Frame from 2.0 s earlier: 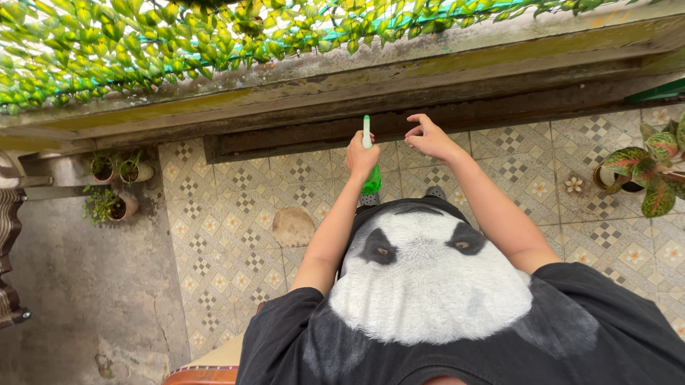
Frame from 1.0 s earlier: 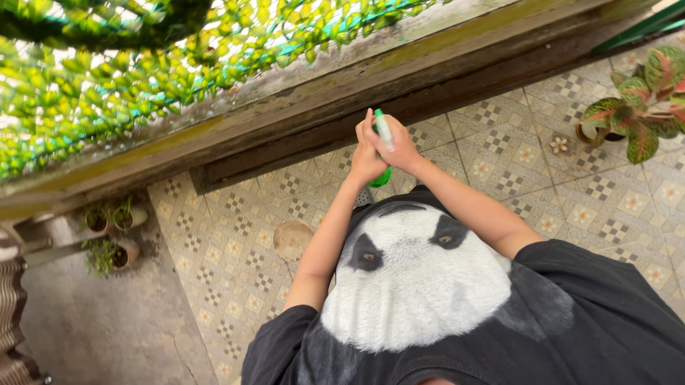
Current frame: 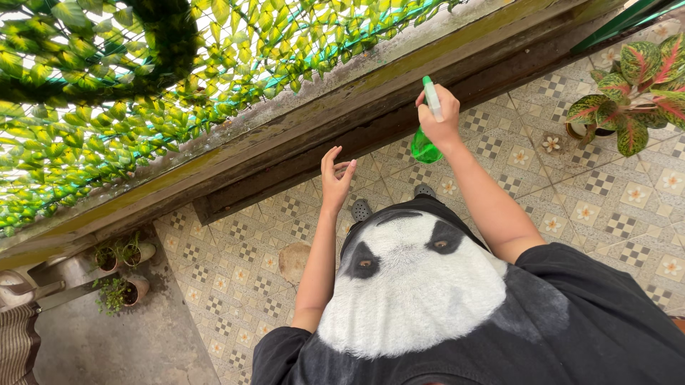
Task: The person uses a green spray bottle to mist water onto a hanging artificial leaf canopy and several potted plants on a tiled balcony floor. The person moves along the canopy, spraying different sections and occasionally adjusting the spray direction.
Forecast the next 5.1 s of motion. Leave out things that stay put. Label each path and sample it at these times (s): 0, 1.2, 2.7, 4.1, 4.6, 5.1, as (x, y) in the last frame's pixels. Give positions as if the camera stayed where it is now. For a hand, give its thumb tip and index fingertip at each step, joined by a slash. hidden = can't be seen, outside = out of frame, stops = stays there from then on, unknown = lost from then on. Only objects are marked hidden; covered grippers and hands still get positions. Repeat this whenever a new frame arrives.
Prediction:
green spray bottle: (428, 130) (469, 113) (460, 120) (454, 131) (448, 136) (442, 144)
left hand: (354, 162)/(340, 147) (388, 145)/(379, 131) stops
right hand: (425, 106)/(423, 102) (466, 86)/(465, 84) (456, 99)/(452, 95) (449, 106)/(447, 106) (442, 114)/(437, 111) (434, 122)/(430, 122)

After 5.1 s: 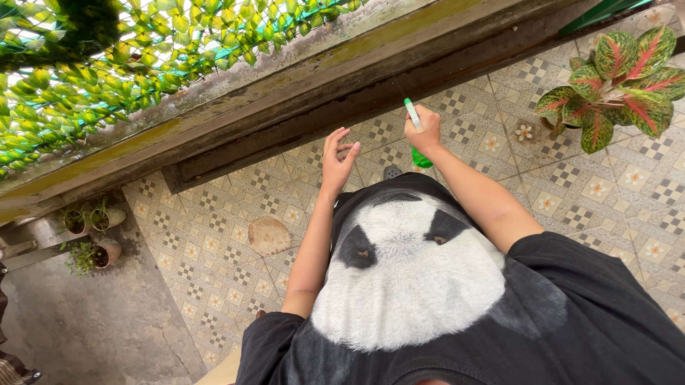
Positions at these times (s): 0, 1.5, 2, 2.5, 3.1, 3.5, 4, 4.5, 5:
green spray bottle: (420, 141) (386, 116) (380, 129) (403, 94) (435, 32) (437, 37) (415, 54) (389, 91) (366, 118)
left hand: (358, 146)/(349, 130) (357, 152)/(347, 138) (356, 151)/(346, 136) (330, 66)/(328, 59) outside outside outside (297, 60)/(298, 51) (290, 118)/(293, 109)
right hand: (412, 118)/(408, 118) (380, 83)/(376, 81) (367, 99)/(365, 99) (392, 62)/(388, 60) outside outside (400, 19)/(397, 18) (375, 58)/(373, 59) (353, 90)/(351, 90)

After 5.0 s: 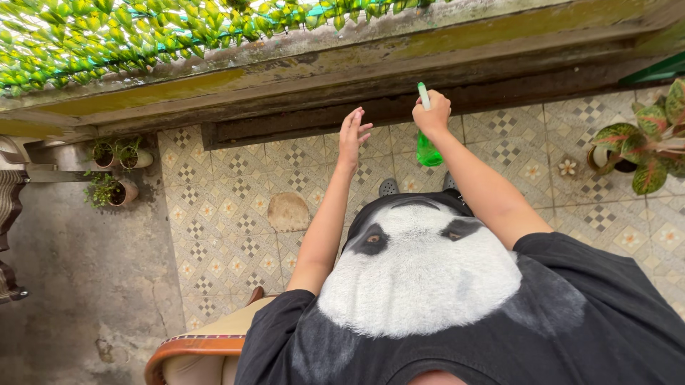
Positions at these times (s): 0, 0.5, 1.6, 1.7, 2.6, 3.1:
green spray bottle: (428, 135) (408, 144) (403, 121) (409, 114) (462, 124) (486, 137)
left hand: (356, 116)/(360, 108) (401, 156)/(387, 115) (434, 112)/(432, 109) (439, 103)/(439, 95) (475, 124)/(480, 86) (465, 86)/(461, 80)
right hand: (423, 104)/(421, 103) (404, 132)/(408, 117) (473, 152)/(492, 133) (470, 151)/(489, 132) (464, 103)/(488, 79) (500, 109)/(496, 108)

